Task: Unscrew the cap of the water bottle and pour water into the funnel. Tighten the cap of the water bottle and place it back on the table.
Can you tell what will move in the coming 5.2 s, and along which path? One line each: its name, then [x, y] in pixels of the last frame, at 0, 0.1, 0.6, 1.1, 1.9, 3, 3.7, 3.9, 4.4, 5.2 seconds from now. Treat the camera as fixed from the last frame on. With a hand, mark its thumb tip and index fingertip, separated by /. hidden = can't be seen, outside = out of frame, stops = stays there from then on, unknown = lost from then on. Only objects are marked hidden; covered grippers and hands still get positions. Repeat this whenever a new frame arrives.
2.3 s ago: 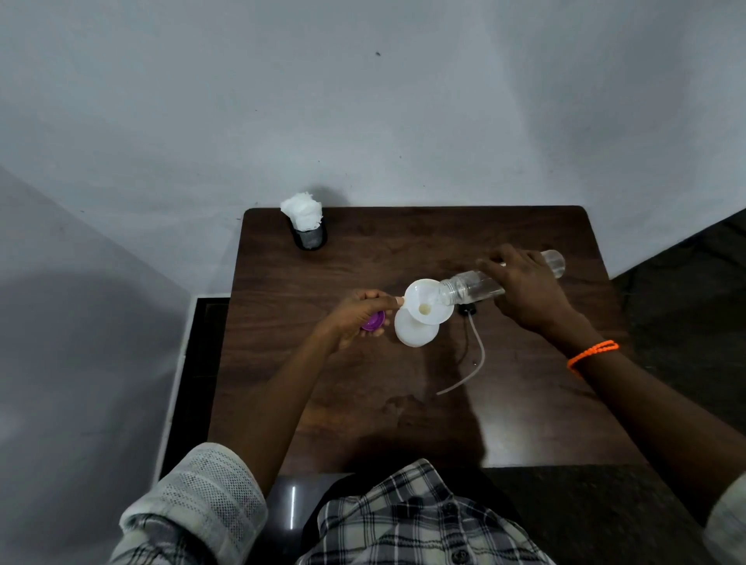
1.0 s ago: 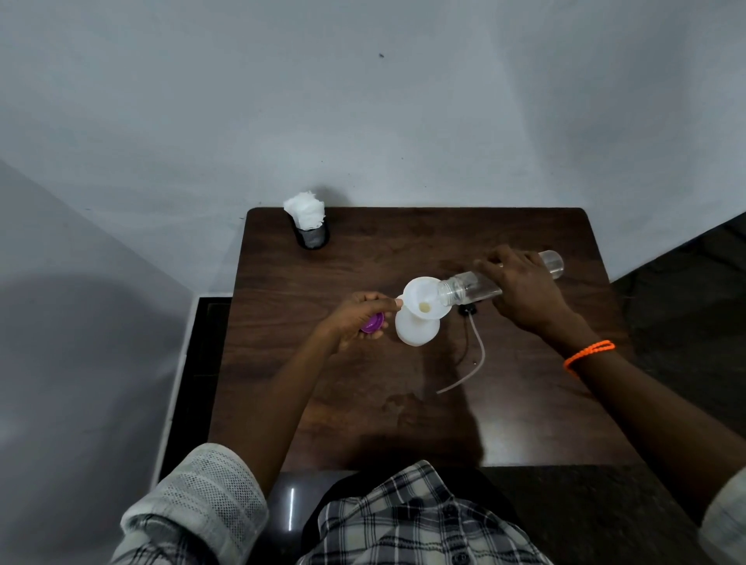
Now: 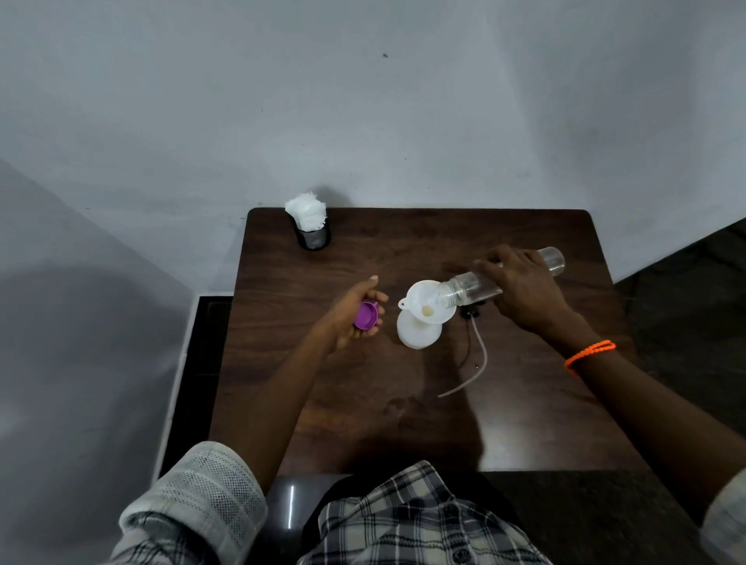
clear water bottle: [501, 278] [501, 278] [502, 276] [488, 281] [473, 231] [477, 231] [475, 237] [473, 237] stops
purple bottle cap: [366, 316] [367, 316] [369, 315] [378, 279] [444, 173] [447, 180] [448, 184] [449, 186] [450, 185] [455, 181]
left hand: [377, 279]/[386, 303] [379, 281]/[387, 303] [376, 292]/[389, 302] [387, 265]/[379, 266] [460, 182]/[457, 161] [466, 186]/[458, 179] [474, 201]/[467, 168] [463, 206]/[466, 175] [463, 206]/[463, 161] [457, 197]/[447, 167]
right hand: [507, 300]/[481, 272] [506, 299]/[482, 271] [506, 299]/[482, 267] [484, 301]/[480, 261] [458, 253]/[475, 230] [462, 243]/[470, 215] [458, 256]/[471, 230] [455, 259]/[469, 232] [456, 256]/[468, 230] [455, 252]/[464, 220]

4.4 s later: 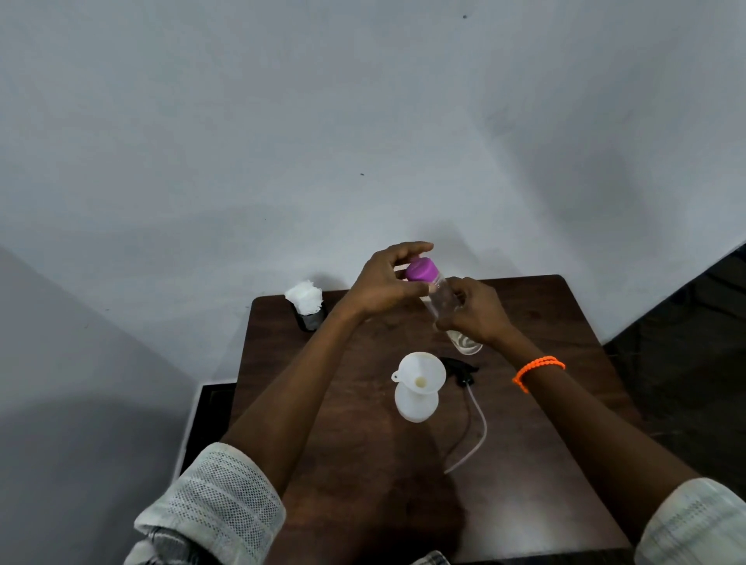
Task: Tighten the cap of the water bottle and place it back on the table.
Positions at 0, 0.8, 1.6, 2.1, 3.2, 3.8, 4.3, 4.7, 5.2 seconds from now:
clear water bottle: [446, 311] [445, 308] [444, 305] [441, 306] [441, 300] [428, 302] [407, 304] [382, 305] [369, 290]
purple bottle cap: [422, 270] [426, 266] [426, 263] [426, 263] [431, 256] [411, 257] [387, 261] [376, 268] [367, 265]
left hand: [434, 287]/[430, 250] [428, 279]/[418, 255] [430, 283]/[418, 244] [433, 272]/[420, 254] [420, 277]/[414, 251] [420, 271]/[408, 254] [408, 268]/[385, 256] [389, 288]/[367, 266] [367, 297]/[362, 286]
right hand: [437, 329]/[445, 305] [436, 326]/[440, 296] [432, 323]/[437, 295] [430, 322]/[437, 297] [430, 316]/[437, 291] [418, 319]/[421, 289] [395, 322]/[404, 298] [384, 313]/[380, 294] [364, 297]/[368, 278]

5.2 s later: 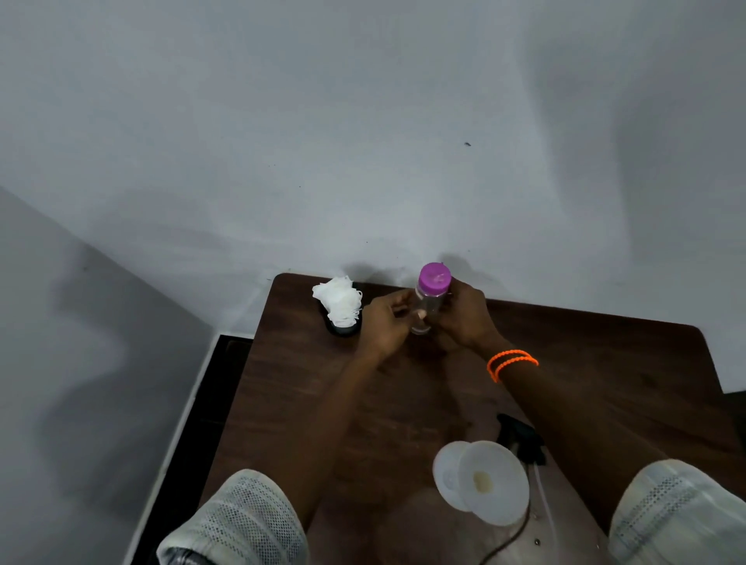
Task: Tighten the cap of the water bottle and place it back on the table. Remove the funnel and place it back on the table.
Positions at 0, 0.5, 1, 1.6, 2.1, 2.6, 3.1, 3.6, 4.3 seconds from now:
white funnel: [492, 482] [492, 482] [492, 482] [496, 485] [495, 493] [505, 502] [503, 420] [478, 342] [466, 321]
left hand: [422, 316]/[417, 297] [416, 318]/[412, 297] [432, 359]/[430, 356] [442, 465]/[448, 468] [449, 465]/[448, 479] [458, 460]/[455, 478] [467, 387]/[462, 393] [462, 357]/[455, 353] [457, 342]/[455, 340]
right hand: [419, 317]/[429, 290] [414, 317]/[428, 292] [467, 354]/[469, 335] [518, 464]/[513, 459] [515, 474]/[509, 462] [527, 473]/[513, 464] [537, 396]/[519, 392] [490, 337]/[490, 331] [476, 322]/[472, 308]

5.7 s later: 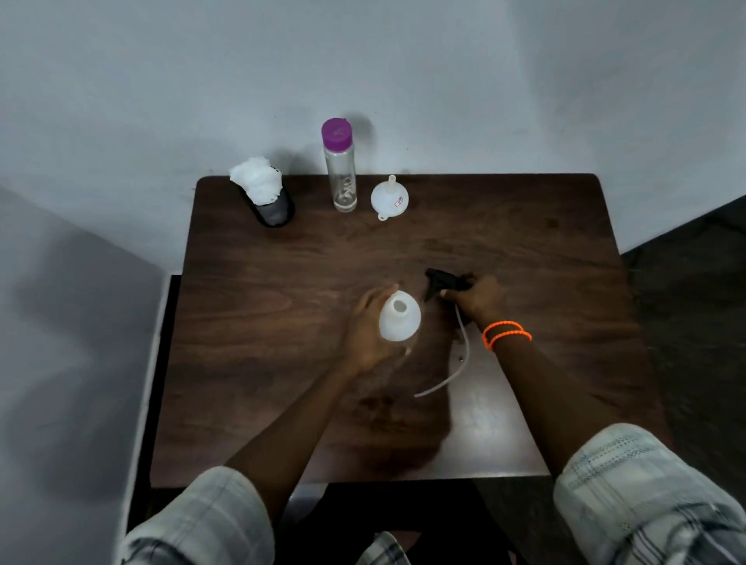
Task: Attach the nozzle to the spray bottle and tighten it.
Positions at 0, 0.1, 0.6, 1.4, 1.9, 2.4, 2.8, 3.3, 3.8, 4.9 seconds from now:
white spray bottle body: [399, 318] [401, 318] [394, 302] [372, 252] [379, 243] [401, 228] [410, 227] [413, 228] [420, 238] [416, 238]
black spray nozzle with tube: [448, 282] [448, 281] [481, 249] [500, 86] [501, 59] [484, 17] [458, 123] [446, 135] [438, 156] [430, 149]
left hand: [413, 349]/[393, 290] [416, 347]/[393, 290] [408, 329]/[382, 287] [386, 288]/[366, 219] [393, 281]/[376, 215] [416, 268]/[393, 191] [427, 272]/[403, 189] [432, 278]/[412, 191] [440, 285]/[407, 200] [436, 282]/[410, 205]
right hand: [441, 293]/[458, 285] [439, 293]/[457, 285] [476, 258]/[494, 250] [491, 90]/[503, 93] [486, 77]/[530, 69] [462, 54]/[529, 26] [434, 175]/[454, 138] [422, 184]/[440, 151] [403, 203]/[453, 178] [399, 206]/[431, 195]

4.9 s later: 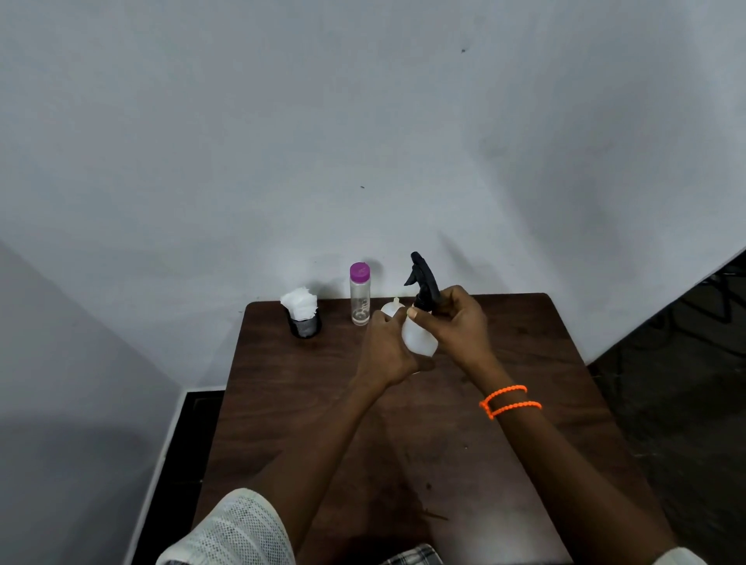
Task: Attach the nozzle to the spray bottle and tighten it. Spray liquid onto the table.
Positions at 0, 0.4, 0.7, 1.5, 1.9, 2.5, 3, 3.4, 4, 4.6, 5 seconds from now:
white spray bottle body: [420, 337] [418, 339] [417, 334] [418, 336] [424, 339] [423, 345] [427, 359] [435, 361] [441, 351] [477, 434] [498, 512]
black spray nozzle with tube: [424, 281] [429, 283] [425, 278] [427, 276] [440, 283] [443, 295] [424, 297] [433, 294] [442, 286] [456, 359] [468, 428]
left hand: [437, 364]/[415, 314] [435, 366]/[409, 310] [434, 361]/[412, 306] [434, 361]/[415, 311] [436, 363]/[423, 314] [439, 370]/[420, 325] [437, 381]/[433, 339] [441, 382]/[443, 342] [463, 376]/[440, 334] [492, 452]/[473, 406] [506, 528]/[510, 492]
right hand: [410, 313]/[428, 307] [405, 310]/[424, 306] [411, 310]/[417, 302] [414, 307]/[454, 283] [411, 307]/[424, 293] [419, 308]/[430, 291] [433, 305]/[421, 290] [434, 308]/[422, 295] [431, 302]/[439, 292] [433, 359]/[431, 352] [445, 428]/[445, 425]

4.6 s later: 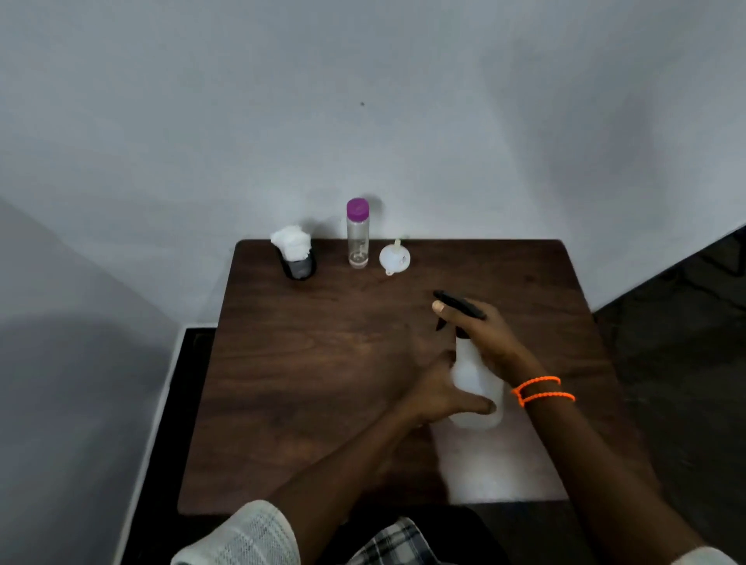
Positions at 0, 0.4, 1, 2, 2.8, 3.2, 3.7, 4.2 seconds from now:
white spray bottle body: [476, 387] [489, 459] [497, 461] [482, 452] [485, 463] [466, 409] [448, 311] [450, 255]
black spray nozzle with tube: [459, 310] [465, 378] [474, 379] [453, 376] [455, 387] [445, 350] [457, 283] [457, 230]
left hand: [489, 405]/[473, 358] [496, 474]/[503, 441] [509, 476]/[510, 440] [495, 470]/[485, 427] [506, 482]/[473, 438] [504, 417]/[461, 391] [456, 338]/[436, 303] [457, 275]/[441, 248]
right hand: [434, 308]/[432, 301] [442, 378]/[441, 374] [450, 388]/[458, 395] [429, 386]/[435, 387] [432, 398]/[441, 401] [443, 380]/[448, 364] [452, 302]/[451, 290] [453, 247]/[453, 234]

